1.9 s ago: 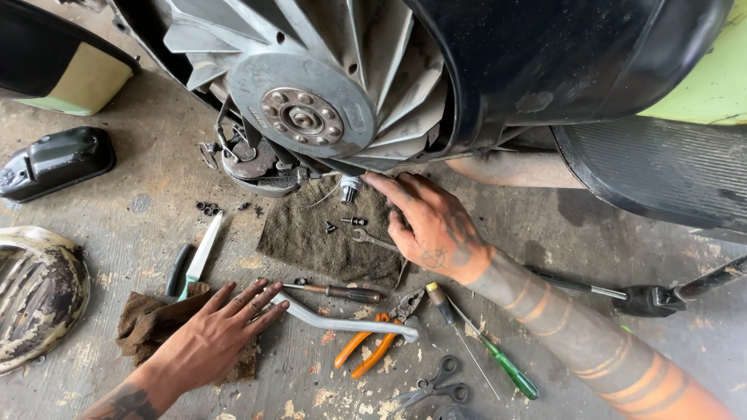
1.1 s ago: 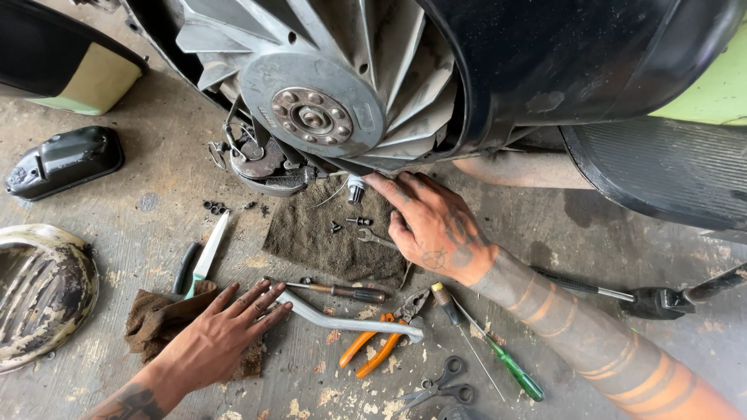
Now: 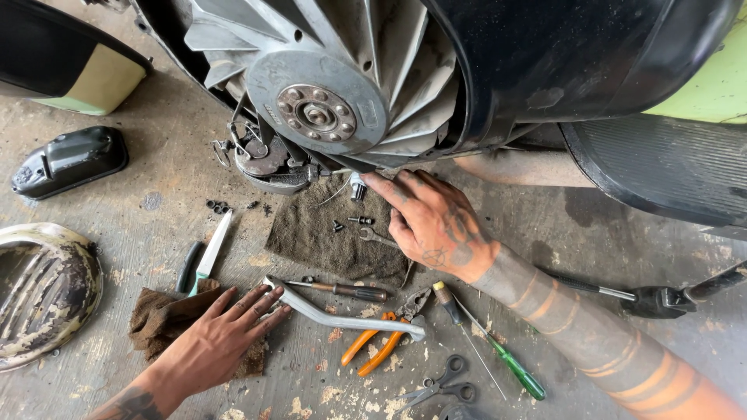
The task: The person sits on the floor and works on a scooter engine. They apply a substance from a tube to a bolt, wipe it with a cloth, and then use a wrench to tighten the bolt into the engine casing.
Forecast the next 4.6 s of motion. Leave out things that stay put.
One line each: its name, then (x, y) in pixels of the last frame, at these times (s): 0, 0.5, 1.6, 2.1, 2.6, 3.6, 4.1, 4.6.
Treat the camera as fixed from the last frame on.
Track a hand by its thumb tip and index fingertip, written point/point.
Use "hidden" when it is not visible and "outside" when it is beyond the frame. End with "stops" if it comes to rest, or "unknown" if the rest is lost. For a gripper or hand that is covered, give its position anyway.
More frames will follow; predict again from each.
right hand: (398, 210)/(364, 170) (398, 208)/(365, 170) (403, 212)/(372, 171) (402, 218)/(373, 176) (403, 216)/(378, 174) (404, 209)/(374, 171) (413, 216)/(390, 171) (423, 210)/(393, 205)

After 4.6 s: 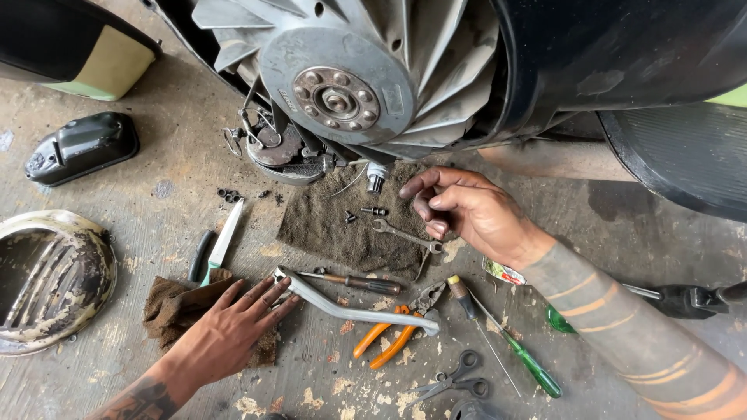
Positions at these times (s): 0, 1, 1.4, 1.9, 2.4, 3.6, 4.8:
left hand: (249, 336)/(293, 296) (254, 341)/(291, 299) (252, 341)/(290, 300) (253, 343)/(289, 301) (255, 348)/(291, 300) (256, 348)/(293, 307) (254, 355)/(285, 312)
right hand: (438, 202)/(407, 196) (414, 205)/(383, 162) (419, 209)/(388, 166) (419, 207)/(386, 171) (416, 207)/(385, 165) (422, 207)/(389, 164) (423, 212)/(396, 165)

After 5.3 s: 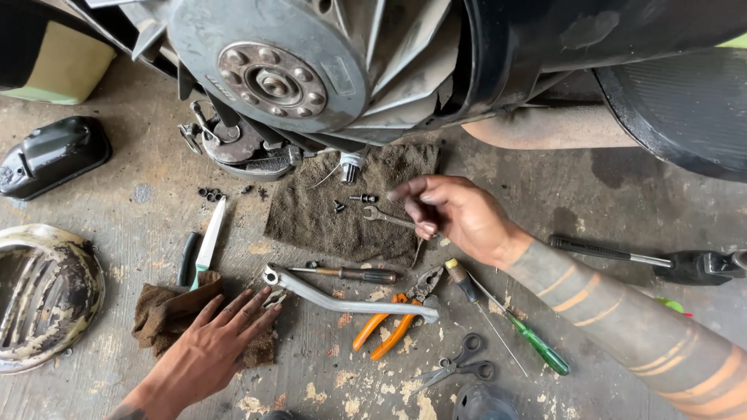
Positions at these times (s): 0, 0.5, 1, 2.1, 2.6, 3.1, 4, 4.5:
left hand: (247, 357)/(275, 307) (249, 356)/(276, 303) (246, 349)/(276, 303) (274, 318)/(280, 284) (326, 267)/(326, 250) (325, 257)/(329, 243) (337, 259)/(337, 230) (321, 270)/(332, 238)
right hand: (427, 197)/(395, 193) (415, 214)/(409, 208) (409, 226)/(412, 239) (408, 227)/(414, 240) (411, 237)/(412, 241) (416, 240)/(415, 244) (419, 246)/(420, 251) (421, 250)/(422, 254)

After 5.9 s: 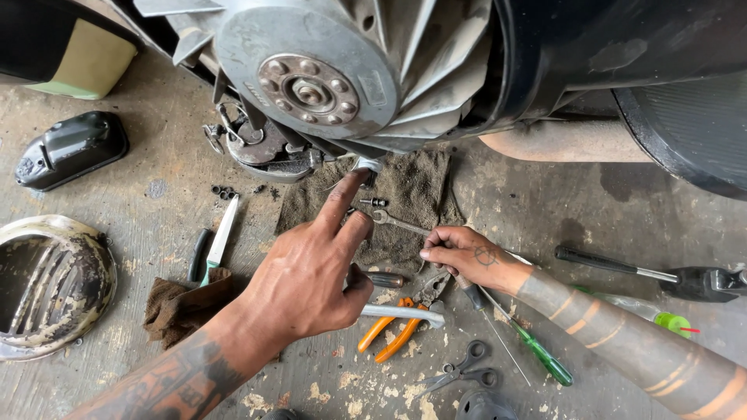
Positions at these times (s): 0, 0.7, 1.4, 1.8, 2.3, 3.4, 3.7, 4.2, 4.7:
left hand: (356, 277)/(354, 232) (365, 289)/(355, 243) (366, 295)/(354, 255) (364, 294)/(353, 253) (375, 289)/(361, 248) (366, 292)/(355, 253) (363, 293)/(354, 253) (367, 285)/(356, 243) (342, 266)/(339, 243)

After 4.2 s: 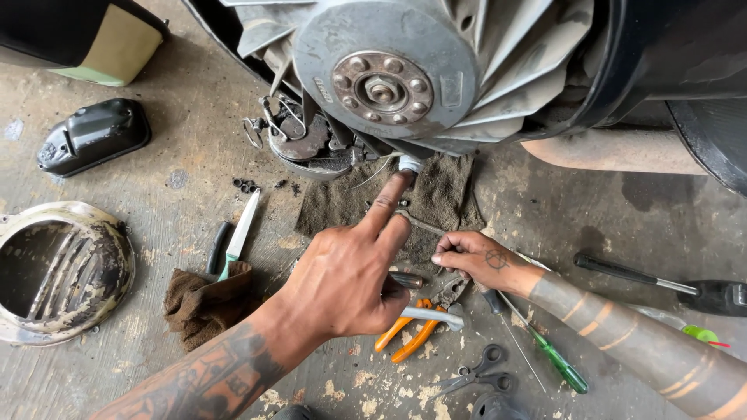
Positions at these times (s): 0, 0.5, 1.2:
left hand: (395, 283)/(386, 241) (367, 263)/(367, 240) (417, 289)/(416, 260)
right hand: (438, 259)/(440, 264) (455, 262)/(457, 267) (456, 264)/(456, 268)

